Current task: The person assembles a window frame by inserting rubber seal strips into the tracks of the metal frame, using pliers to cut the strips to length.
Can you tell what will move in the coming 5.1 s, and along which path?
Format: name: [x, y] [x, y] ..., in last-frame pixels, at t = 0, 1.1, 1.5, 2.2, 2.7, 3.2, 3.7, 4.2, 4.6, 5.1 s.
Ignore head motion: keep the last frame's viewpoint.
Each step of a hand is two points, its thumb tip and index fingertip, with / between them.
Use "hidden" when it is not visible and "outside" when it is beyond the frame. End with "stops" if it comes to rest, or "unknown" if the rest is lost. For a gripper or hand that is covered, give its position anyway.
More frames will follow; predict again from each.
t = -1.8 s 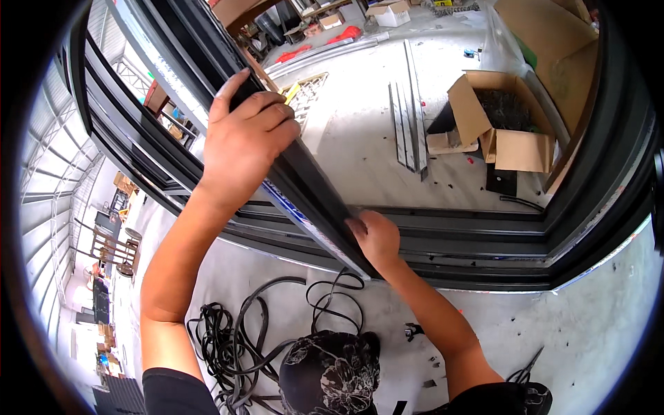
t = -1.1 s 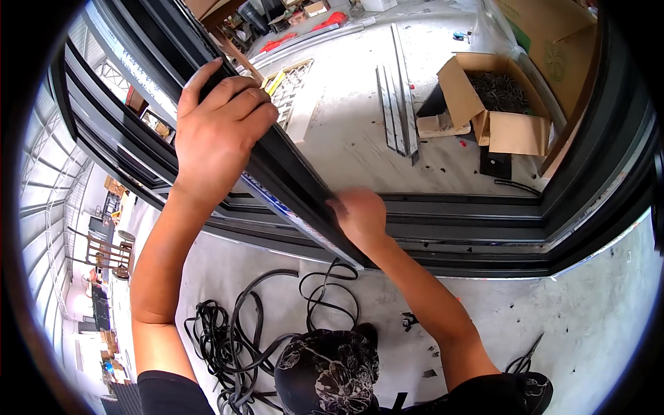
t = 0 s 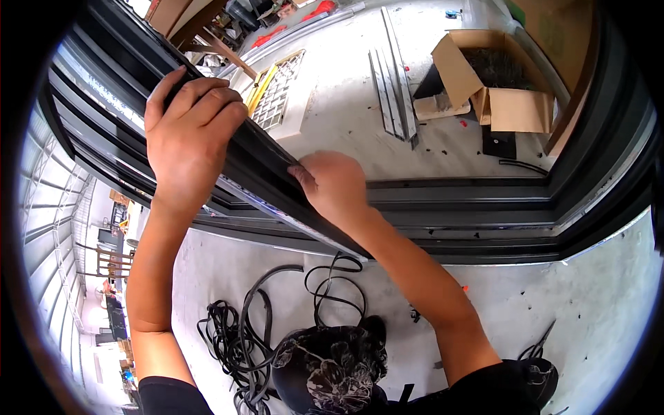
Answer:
left hand: [227, 118]/[235, 111] [226, 112]/[236, 105] [302, 182]/[302, 181] [309, 183]/[308, 185] [333, 206]/[333, 209] [341, 211]/[342, 212] [351, 218]/[350, 221] [355, 223]/[355, 225] [278, 230]/[276, 222] [290, 246]/[290, 241]
right hand: [295, 173]/[310, 178] [315, 184]/[323, 183] [318, 191]/[323, 189] [355, 223]/[360, 218] [362, 239]/[367, 231] [377, 240]/[381, 237] [379, 236]/[382, 233] stops

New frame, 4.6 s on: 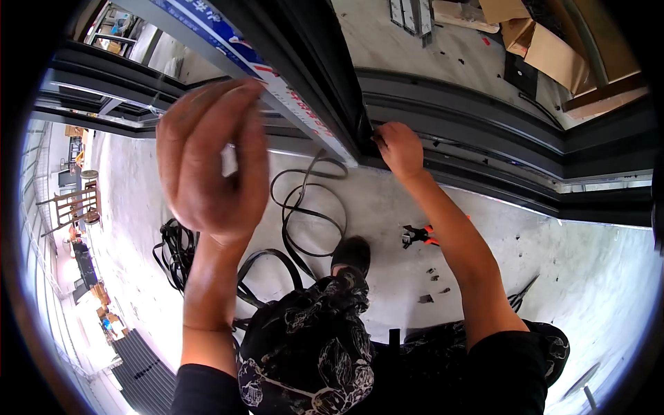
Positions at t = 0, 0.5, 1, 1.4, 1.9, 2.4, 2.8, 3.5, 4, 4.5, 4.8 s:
left hand: [247, 113]/[246, 92] [259, 145]/[260, 135] [263, 152]/[263, 143] [258, 153]/[260, 146] [267, 151]/[269, 145] [271, 144]/[276, 139] [268, 148]/[272, 139] [265, 150]/[272, 143] [272, 150]/[279, 143] [277, 149]/[284, 142] [276, 149]/[284, 143]
right hand: [374, 139]/[374, 135] [373, 140]/[375, 136] [373, 137]/[374, 129] [369, 131]/[374, 127] [368, 134]/[368, 127] [363, 134]/[365, 127] [361, 127]/[360, 123] [356, 118]/[360, 115] [350, 109]/[361, 111] [358, 116]/[362, 113] [359, 119]/[363, 114]

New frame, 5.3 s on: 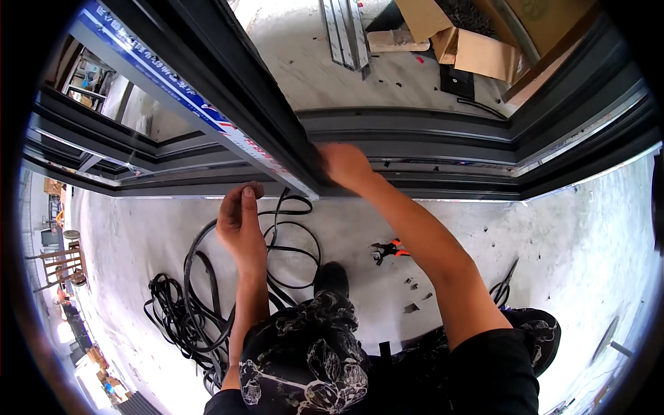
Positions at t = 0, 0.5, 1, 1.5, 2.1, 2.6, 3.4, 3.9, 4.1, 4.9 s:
left hand: [245, 191]/[250, 185] [239, 196]/[246, 191] [236, 199]/[244, 194] [239, 193]/[244, 189] [184, 151]/[195, 144] unknown
right hand: [317, 161]/[317, 156] [304, 141]/[316, 143] [291, 119]/[302, 116] [255, 61]/[268, 59] [236, 37]/[256, 35] [221, 16]/[241, 14] outside [224, 22]/[236, 13] [235, 27]/[245, 17] outside

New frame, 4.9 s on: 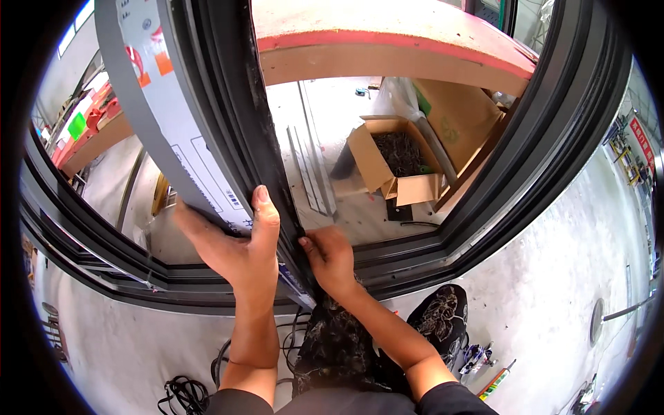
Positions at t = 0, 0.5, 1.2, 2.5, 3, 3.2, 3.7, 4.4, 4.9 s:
left hand: [252, 189]/[203, 183] [259, 190]/[196, 179] [260, 192]/[200, 179] [270, 192]/[204, 178] [275, 197]/[214, 176] [270, 195]/[209, 177] [276, 194]/[219, 177] [279, 193]/[220, 174] [274, 190]/[215, 174]
right hand: [301, 239]/[305, 234] [289, 210]/[295, 203] [283, 182]/[288, 176] [248, 27]/[259, 36] outside/[265, 12] [247, 7]/[258, 27] outside [256, 49]/[276, 56] [263, 57]/[288, 84]

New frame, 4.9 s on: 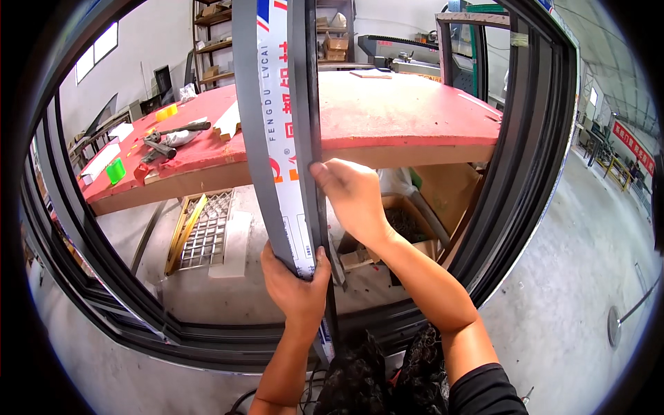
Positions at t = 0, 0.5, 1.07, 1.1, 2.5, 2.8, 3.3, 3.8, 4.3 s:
left hand: [314, 253]/[273, 240] [317, 253]/[272, 239] [318, 254]/[270, 241] [317, 254]/[268, 240] [289, 246]/[247, 238] [286, 246]/[241, 237] [270, 253]/[236, 245] [271, 254]/[231, 244] [282, 262]/[249, 250]
right hand: [314, 167]/[326, 183] [313, 212]/[320, 215] [306, 164]/[314, 172] [305, 163]/[311, 172] [329, 328]/[334, 324] [328, 346]/[331, 344] [346, 346]/[344, 345] [337, 354]/[334, 354] [327, 348]/[329, 344]

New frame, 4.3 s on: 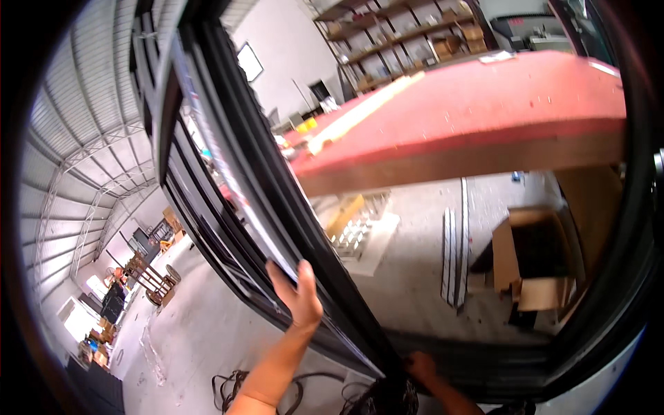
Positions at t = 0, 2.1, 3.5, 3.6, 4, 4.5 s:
wide black rubber seal strip: [316, 402] [316, 402] outside outside outside [262, 384]
left hand: [299, 265]/[282, 250] [287, 289]/[281, 276] outside outside [278, 412]/outside [219, 339]/[226, 343]
right hand: [399, 365]/[406, 362] [507, 388]/[509, 383] outside outside outside outside

